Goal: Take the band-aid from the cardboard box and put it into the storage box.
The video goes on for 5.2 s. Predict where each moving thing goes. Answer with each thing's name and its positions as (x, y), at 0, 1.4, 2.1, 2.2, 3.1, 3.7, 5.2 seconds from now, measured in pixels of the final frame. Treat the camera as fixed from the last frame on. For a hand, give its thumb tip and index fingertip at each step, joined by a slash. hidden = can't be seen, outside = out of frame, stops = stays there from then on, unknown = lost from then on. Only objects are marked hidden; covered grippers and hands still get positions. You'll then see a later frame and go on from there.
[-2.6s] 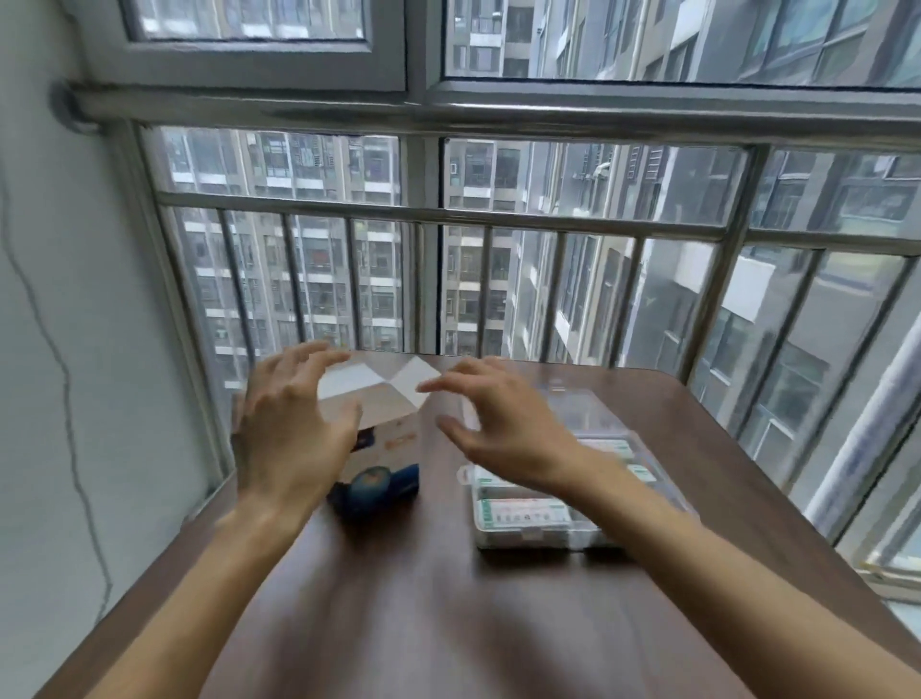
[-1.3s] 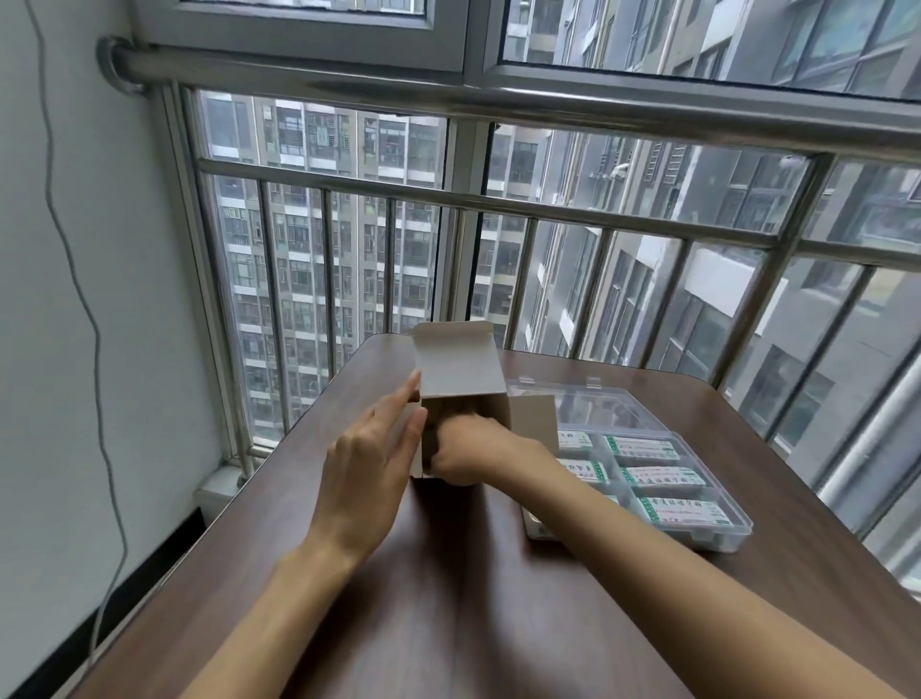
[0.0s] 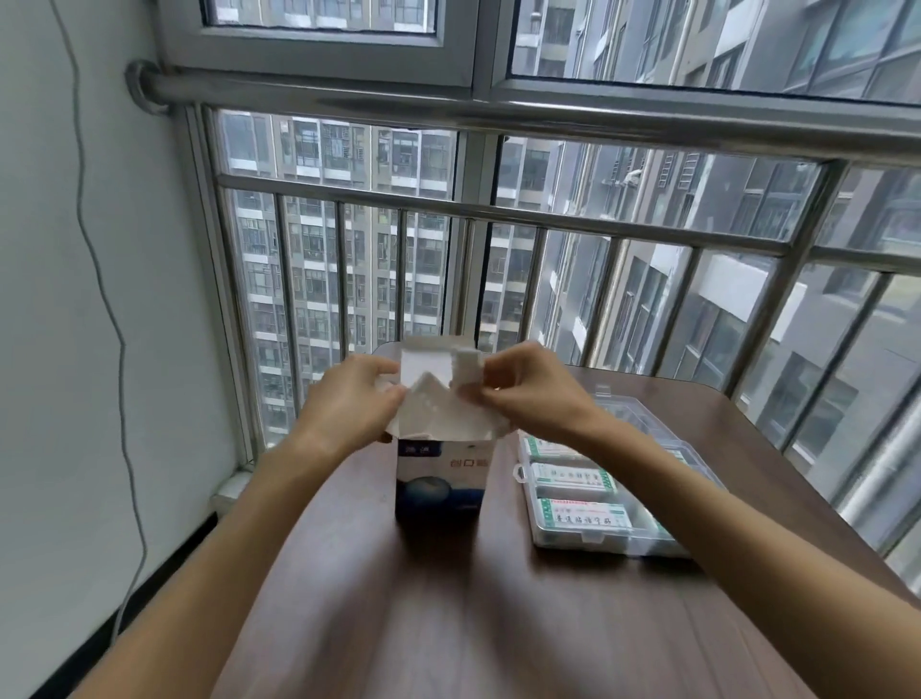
blue and white cardboard band-aid box: (440, 458) (490, 451) stops
bunch of white and green band-aids: (449, 386) (625, 450) (593, 450) (569, 440) (527, 437) (577, 453) (588, 443)
single white and green band-aid: hidden hidden (680, 432) (663, 419) (599, 476) (644, 483) (644, 483)
left hand: (403, 379)/(404, 363) (620, 435)/(648, 442) (606, 470)/(607, 444) (579, 456)/(591, 435) (532, 438)/(547, 421) (582, 440)/(595, 445) (560, 429)/(567, 426)
right hand: (460, 389)/(454, 378) (676, 447)/(622, 430) (615, 428)/(620, 429) (618, 414)/(622, 411) (573, 476)/(564, 462) (611, 430)/(605, 426) (596, 445)/(590, 429)

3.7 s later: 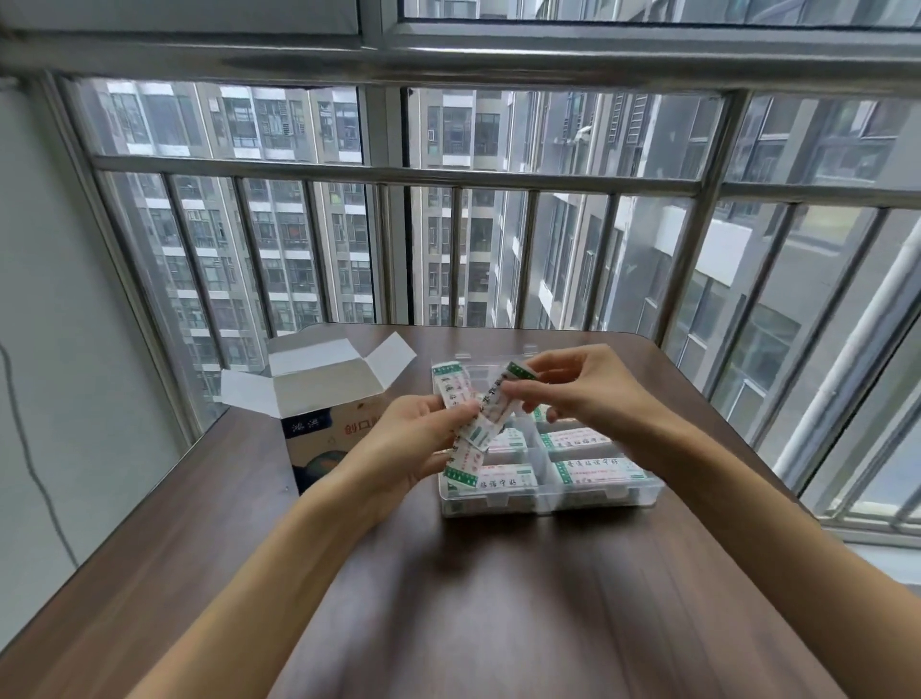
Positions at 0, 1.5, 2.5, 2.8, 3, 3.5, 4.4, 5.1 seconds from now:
bunch of white and green band-aids: (472, 418) (488, 406) (486, 444) (482, 468) (481, 473) (490, 477) stops
left hand: (479, 404)/(495, 407) (462, 395)/(470, 391) (448, 396)/(459, 394) (468, 465)/(475, 459) (457, 472)/(476, 459) (456, 469)/(474, 465) (466, 422)/(474, 422) (420, 364)/(426, 354)
right hand: (504, 390)/(502, 386) (498, 407)/(494, 391) (500, 448)/(491, 439) (486, 465)/(482, 458) (497, 472)/(485, 460) (529, 457)/(539, 455) (522, 410)/(535, 412) (501, 326)/(494, 323)

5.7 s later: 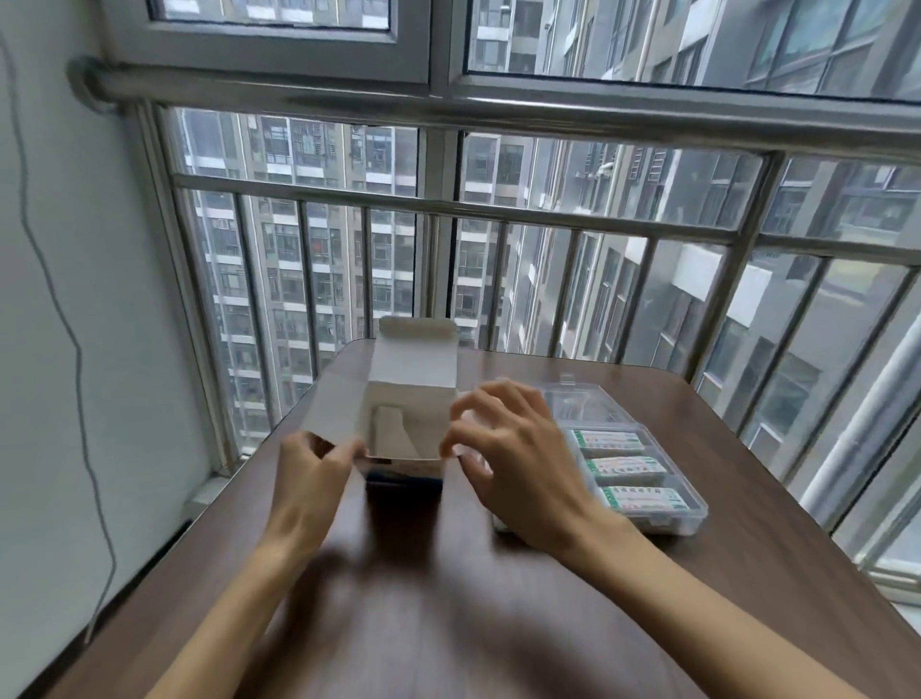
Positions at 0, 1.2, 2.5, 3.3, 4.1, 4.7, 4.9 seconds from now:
bunch of white and green band-aids: (391, 432) (450, 384) (621, 380) (606, 434) (615, 438) stops
left hand: (371, 438)/(346, 465) (331, 339)/(317, 376) (617, 364)/(624, 364) (592, 419)/(592, 421) (610, 411)/(599, 410) (620, 454)/(597, 454) (615, 453)/(586, 470)
right hand: (455, 454)/(446, 458) (468, 393)/(451, 371) (640, 376)/(625, 362) (612, 433)/(615, 429) (651, 442)/(661, 446) (634, 471)/(677, 476) (639, 465)/(674, 473)

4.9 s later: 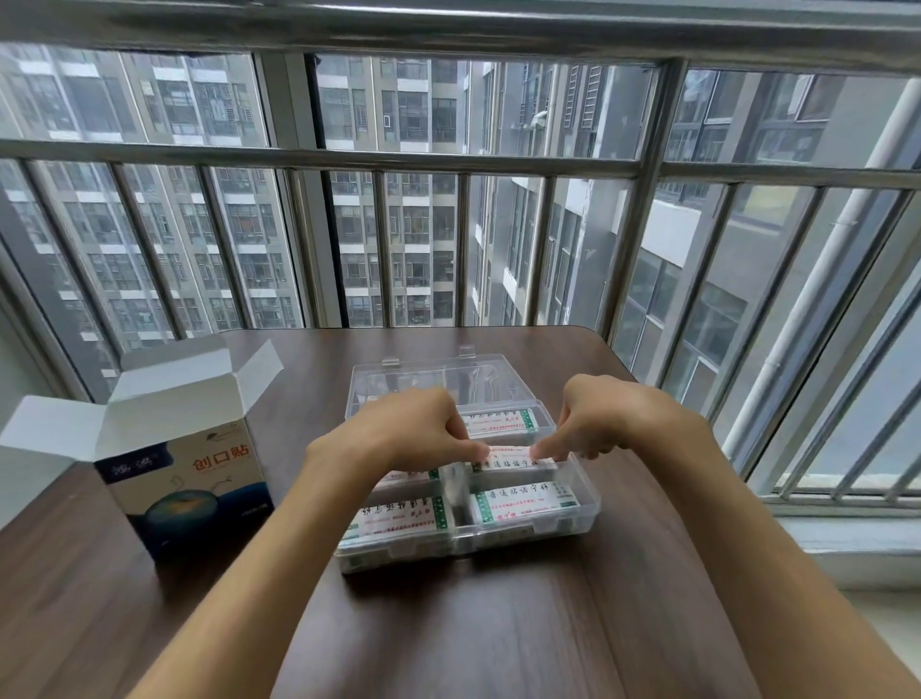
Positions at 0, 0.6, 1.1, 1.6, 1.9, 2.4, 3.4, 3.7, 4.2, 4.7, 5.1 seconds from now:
blue and white cardboard band-aid box: (184, 470) (184, 470) (184, 470) (181, 460) (185, 467) (178, 466) (110, 463) (146, 467) (154, 464) stops
bunch of white and green band-aids: hidden hidden hidden hidden hidden hidden (146, 487) (153, 452) (277, 475) (419, 477) (515, 450)
left hand: (494, 445)/(463, 469) (479, 452)/(479, 451) (155, 357)/(147, 315) (112, 436)/(75, 392) (130, 440)/(135, 429) (131, 448)/(130, 433) (77, 419)/(75, 411) (133, 386)/(113, 395) (281, 437)/(308, 433) (381, 485)/(392, 484) (510, 432)/(486, 397)
right hand: (525, 454)/(563, 459) (524, 435)/(555, 436) (325, 398)/(307, 348) (215, 501)/(228, 508) (183, 539)/(178, 526) (209, 510)/(226, 482) (204, 459)/(194, 456) (224, 429)/(207, 413) (322, 452)/(299, 445) (483, 446)/(460, 432) (531, 437)/(516, 414)

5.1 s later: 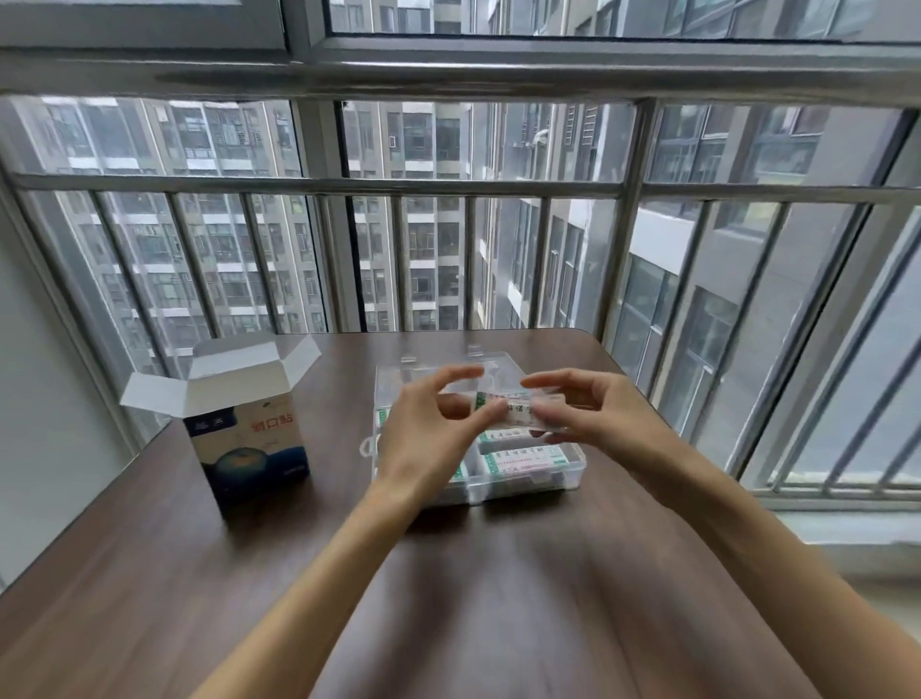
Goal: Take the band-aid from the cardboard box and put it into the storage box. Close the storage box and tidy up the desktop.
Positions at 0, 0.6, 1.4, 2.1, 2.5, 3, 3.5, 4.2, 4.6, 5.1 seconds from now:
clear plastic storage box with hinged lid: (472, 440) (472, 440) (472, 440) (472, 440) (472, 440) (472, 440) (472, 440) (472, 440) (464, 442) (457, 425)
bunch of white and green band-aids: (515, 411) (519, 457) (522, 463) (527, 458) (527, 458) (527, 458) (527, 465) stops
left hand: (511, 398)/(492, 374) (509, 441)/(511, 437) (495, 439)/(511, 430) (400, 429)/(408, 432) (406, 455)/(409, 457) (513, 418)/(506, 417) (513, 449)/(502, 449) (353, 388)/(357, 395) (376, 388)/(380, 391) (378, 348)/(370, 327)
right hand: (528, 401)/(516, 386) (529, 451)/(526, 439) (558, 446)/(573, 441) (471, 432)/(481, 437) (478, 425)/(490, 422) (561, 441)/(570, 439) (556, 447)/(571, 454) (549, 366)/(544, 383) (522, 385)/(526, 386) (535, 353)/(533, 345)

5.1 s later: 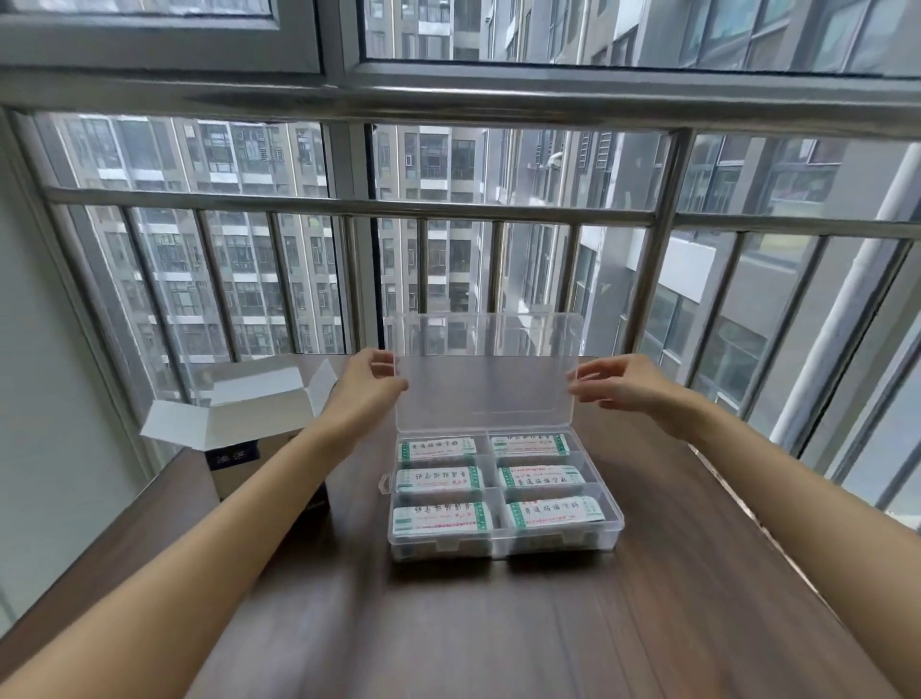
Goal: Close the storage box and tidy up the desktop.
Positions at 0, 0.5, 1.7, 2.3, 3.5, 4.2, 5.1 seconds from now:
blue and white cardboard band-aid box: (259, 440) (259, 440) (259, 440) (259, 440) (259, 440) (276, 477) (732, 318)
clear plastic storage box with hinged lid: (492, 468) (507, 516) (492, 496) (496, 496) (495, 495) (496, 471) (496, 471)
left hand: (404, 377)/(396, 355) (424, 474)/(442, 431) (435, 551)/(465, 495) (462, 556)/(469, 489) (439, 511)/(445, 438) (220, 449)/(245, 450) (708, 227)/(712, 263)
right hand: (568, 388)/(565, 379) (595, 478)/(572, 430) (572, 560)/(548, 496) (578, 542)/(544, 490) (539, 461)/(542, 489) (307, 420)/(295, 452) (825, 278)/(841, 284)

